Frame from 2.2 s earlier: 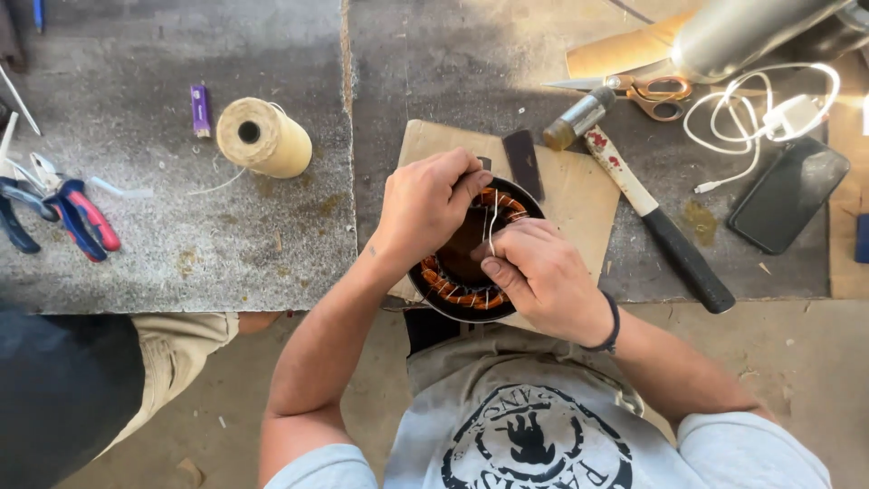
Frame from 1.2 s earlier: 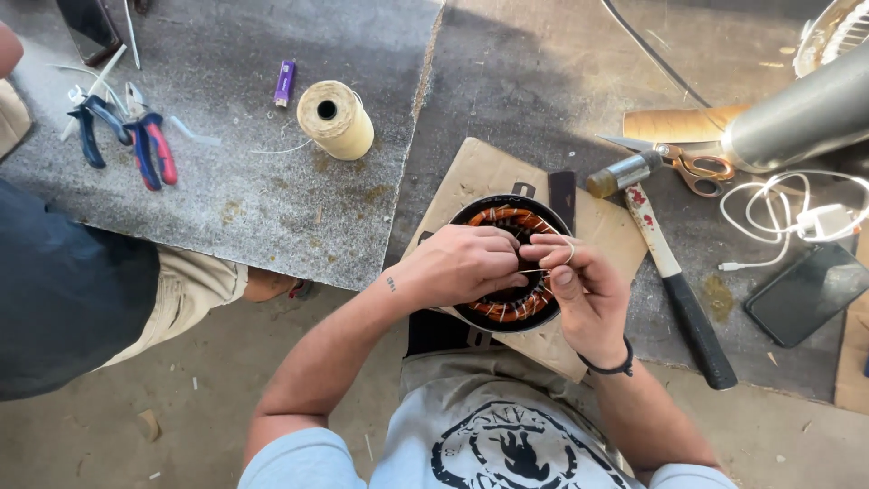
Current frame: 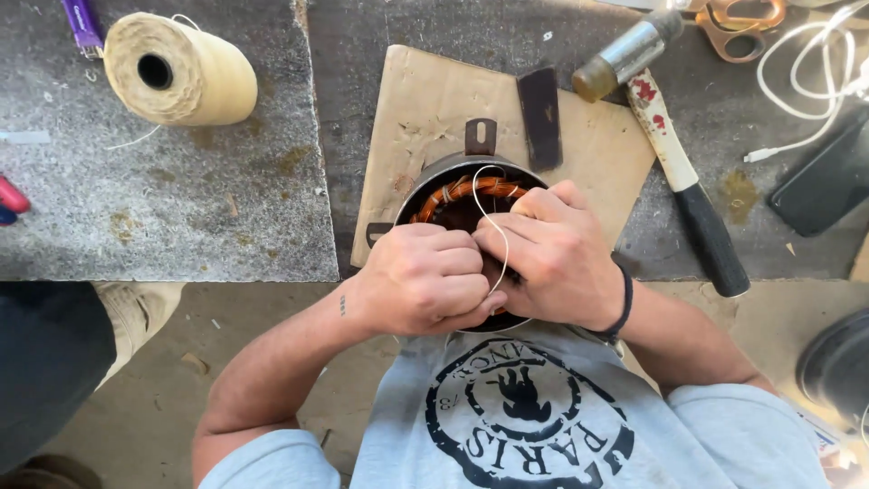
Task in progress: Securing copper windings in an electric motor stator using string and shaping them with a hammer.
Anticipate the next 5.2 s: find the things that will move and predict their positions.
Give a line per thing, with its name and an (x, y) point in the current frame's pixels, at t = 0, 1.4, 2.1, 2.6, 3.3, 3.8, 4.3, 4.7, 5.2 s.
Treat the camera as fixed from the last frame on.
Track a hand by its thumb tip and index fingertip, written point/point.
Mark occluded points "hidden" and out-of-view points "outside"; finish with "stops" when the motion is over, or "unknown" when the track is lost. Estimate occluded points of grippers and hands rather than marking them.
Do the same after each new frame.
motor stator with copper windings: (472, 238) (480, 226) (492, 298) (491, 283) (479, 270) (480, 271) (479, 280) (446, 327) (456, 346)
piece of white lacing string: (494, 228) (504, 255) (471, 266) (472, 257) (458, 254) (460, 257) (456, 262) (424, 298) (432, 312)
flat dark brown strip tool: (540, 118) (540, 118) (514, 125) (571, 244) (522, 199) (512, 218) (518, 207) (509, 211) (497, 202)
left hand: (498, 293)/(461, 297) (510, 330)/(462, 332) (482, 342)/(449, 344) (477, 335)/(439, 342) (466, 324)/(432, 336) (464, 322)/(431, 335) (463, 326)/(433, 337) (436, 356)/(426, 352) (445, 357)/(420, 357)
right hand: (480, 250)/(478, 241) (484, 271)/(488, 262) (510, 116)/(512, 81) (604, 261)/(587, 249) (491, 228)/(512, 192) (495, 239)/(504, 212) (507, 226)/(517, 199) (508, 226)/(498, 200) (488, 176)/(493, 211)

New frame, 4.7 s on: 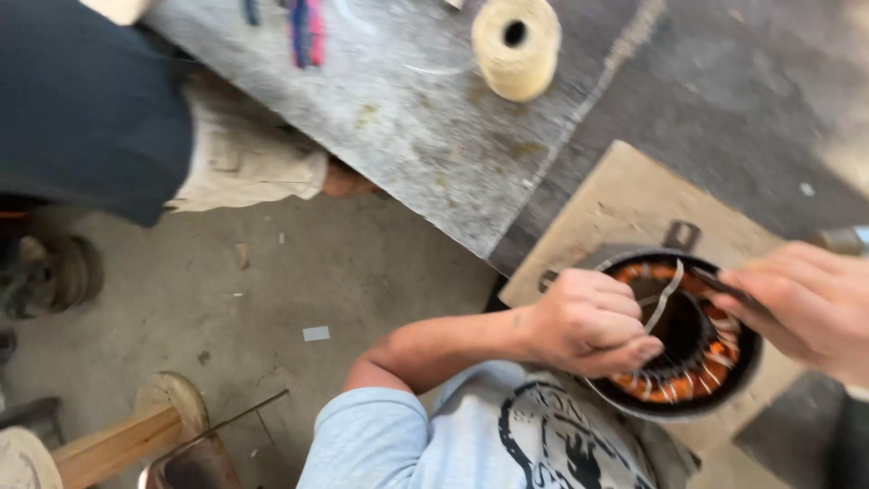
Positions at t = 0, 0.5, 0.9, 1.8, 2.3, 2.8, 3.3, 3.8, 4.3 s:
motor stator with copper windings: (668, 330) (664, 352) (671, 352) (669, 354) (669, 357) (673, 366) (671, 365) (663, 362) (664, 349)
piece of white lacing string: (665, 296) (666, 311) (661, 307) (670, 309) (661, 313) (663, 317) (665, 317) (704, 264) (763, 258)
flat dark brown strip tool: (729, 292) (750, 274) (684, 246) hidden hidden hidden hidden (745, 292) (767, 303)
left hand: (658, 343)/(608, 345) (662, 351)/(599, 346) (662, 349)/(600, 346) (658, 348)/(598, 346) (654, 346)/(593, 342) (656, 353)/(593, 349) (656, 353)/(591, 351) (734, 289)/(717, 288) (755, 289)/(813, 251)
right hand: (719, 303)/(729, 276) (787, 242)/(718, 282) (721, 257)/(697, 293) (733, 293)/(718, 303) (691, 343)/(689, 321) (698, 342)/(693, 324) (739, 320)/(713, 316) (770, 278)/(714, 233) (847, 307)/(796, 153)

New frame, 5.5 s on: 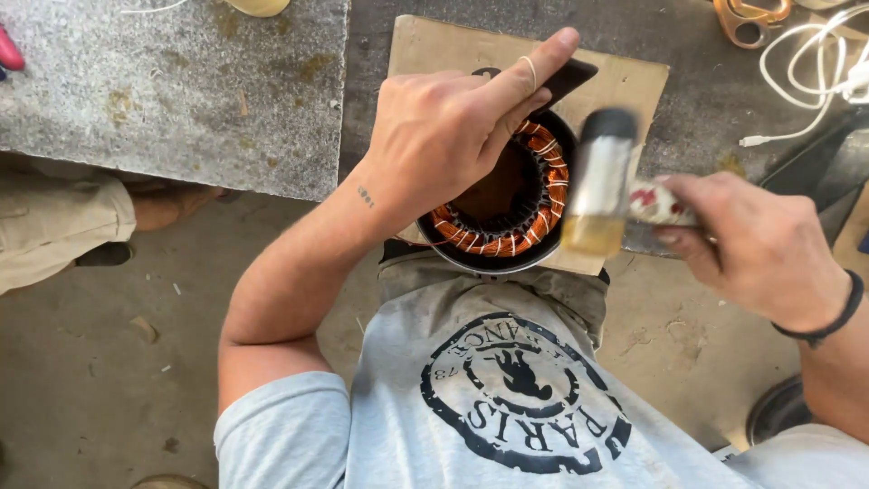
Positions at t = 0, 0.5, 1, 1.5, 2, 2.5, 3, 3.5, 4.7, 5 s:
motor stator with copper windings: (496, 193) (495, 190) (502, 185) (507, 176) (507, 174) (503, 169) (495, 174) (493, 183) (507, 171) (526, 150)
piece of white lacing string: (530, 72) (532, 71) (530, 69) (534, 64) (530, 55) (537, 43) (486, 35) (456, 61) (492, 84) (502, 90)
flat dark brown strip tool: (559, 84) (568, 79) (568, 78) (569, 73) (566, 66) (573, 56) (520, 63) (523, 81) outside outside
soft-faced hammer with white and black handle: (659, 204) (565, 187) (552, 245) (556, 216) (572, 176) (681, 53) (701, 60) stops
left hand: (541, 97)/(560, 35) (541, 97)/(562, 34) (538, 92)/(563, 32) (541, 88)/(568, 29) (540, 77)/(569, 17) (547, 82)/(569, 6) (501, 63)/outside (425, 54)/(468, 45) (446, 87)/(473, 91) (517, 104)/(540, 114)
right hand: (668, 226)/(675, 186) (613, 204)/(577, 157) (601, 239)/(561, 214) (598, 223)/(570, 182) (607, 195)/(583, 141) (686, 90)/(703, 42) (532, 45)/(530, 46) (513, 48)/(514, 101) outside unknown

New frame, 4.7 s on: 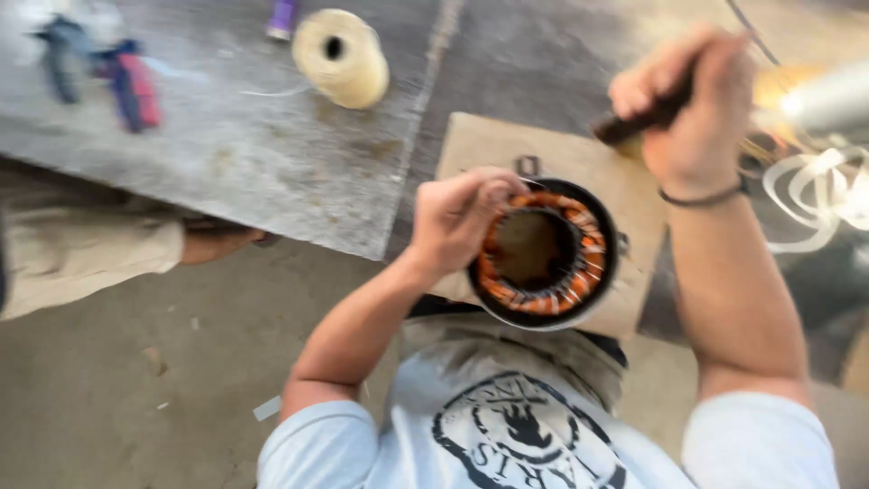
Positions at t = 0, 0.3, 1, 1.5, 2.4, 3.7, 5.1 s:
motor stator with copper windings: (540, 253) (559, 239) (546, 240) (545, 244) (540, 246) (529, 247) (537, 245)
piece of white lacing string: (535, 188) (543, 194) (559, 188) (532, 185) (556, 151) (550, 216) (537, 248)
flat dark brown strip tool: (649, 111) (625, 121) (583, 138) stops
left hand: (499, 186)/(517, 188) (555, 206)/(571, 213) (556, 238)/(564, 200) (569, 187)/(544, 194) (560, 175)/(539, 181) (551, 177)/(539, 173) (568, 170)/(549, 166)

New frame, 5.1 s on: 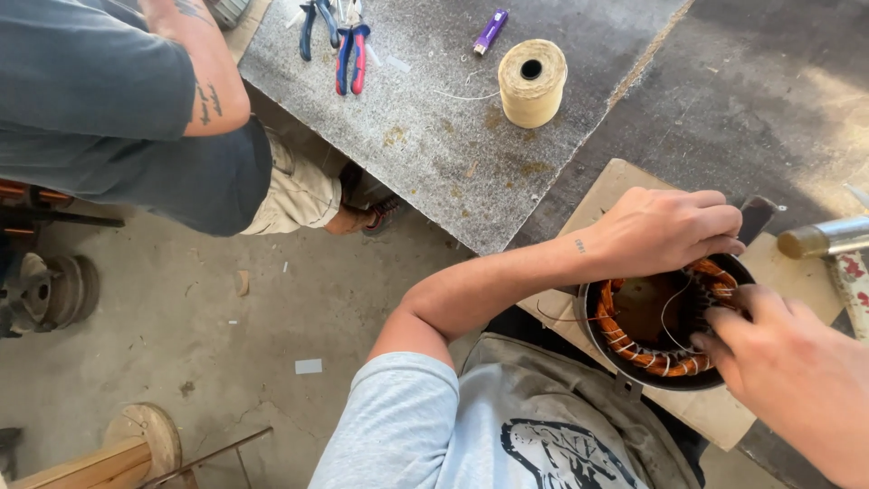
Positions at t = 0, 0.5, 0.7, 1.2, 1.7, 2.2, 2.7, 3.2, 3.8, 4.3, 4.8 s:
motor stator with copper windings: (668, 310) (670, 312) (672, 313) (675, 315) (665, 316) (689, 326) (692, 303) (699, 285) (695, 268) (702, 265) (709, 284)
piece of white lacing string: (667, 312) (677, 315) (672, 310) (721, 316) (758, 330) (774, 302) (772, 341) (762, 330) (753, 320) (739, 308) (710, 289)
left hand: (740, 246)/(715, 236) (742, 245)/(716, 236) (742, 246)/(718, 236) (752, 259)/(726, 245) (728, 279)/(723, 274) (726, 311)/(667, 302) (723, 337)/(678, 327) (717, 332)/(672, 331) (720, 334)/(658, 329) (721, 331)/(657, 326) (688, 322)/(639, 334)
right hand: (708, 341)/(726, 332) (725, 353)/(709, 329) (738, 341)/(722, 335) (702, 322)/(752, 365) (789, 388)/(785, 374) (753, 330)/(810, 320) (676, 325)/(678, 294) (685, 324)/(680, 324) (720, 290)/(713, 320) (705, 284)/(708, 314) (787, 262)/(752, 250)

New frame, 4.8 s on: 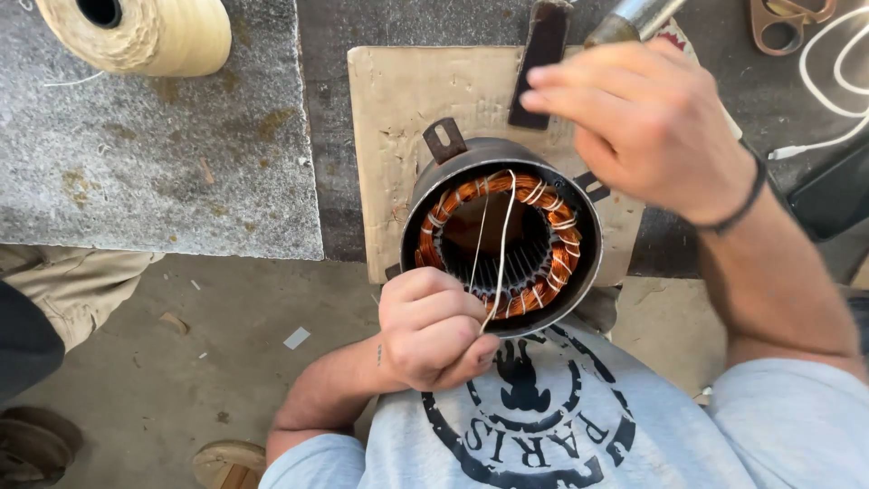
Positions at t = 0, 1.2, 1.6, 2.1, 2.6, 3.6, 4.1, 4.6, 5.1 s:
motor stator with copper windings: (500, 238) (480, 270) (468, 267) (473, 265) (495, 261) (525, 317) (503, 315) (480, 301) (490, 295)
piece of white lacing string: (504, 244) (475, 261) (476, 264) (477, 260) (455, 274) (542, 207) (600, 163) (586, 162) (584, 154)
flat dark brown strip tool: (542, 61) (535, 218) (553, 237) hidden hidden (572, 227) (559, 206) (551, 201) (552, 194)
soft-faced hammer with white and black handle: (672, 41) (672, 41) (672, 41) (672, 41) (672, 41) (672, 41) (680, 62) (575, 300) (553, 357)
left hand: (486, 341)/(458, 342) (448, 342)/(433, 344) (446, 347)/(437, 343) (452, 340)/(436, 340) (450, 332)/(438, 338) (580, 180)/(609, 162) (584, 187)/(571, 185) (566, 180)/(542, 182) (562, 164)/(519, 177)
right hand: (583, 113)/(539, 122) (705, 358)/(635, 254) (538, 297)/(497, 208) (534, 255)/(517, 251) (501, 273)/(509, 260) (685, 271)/(516, 85) (667, 81)/(714, 74) (606, 321)/(586, 284) (580, 332)/(543, 310)

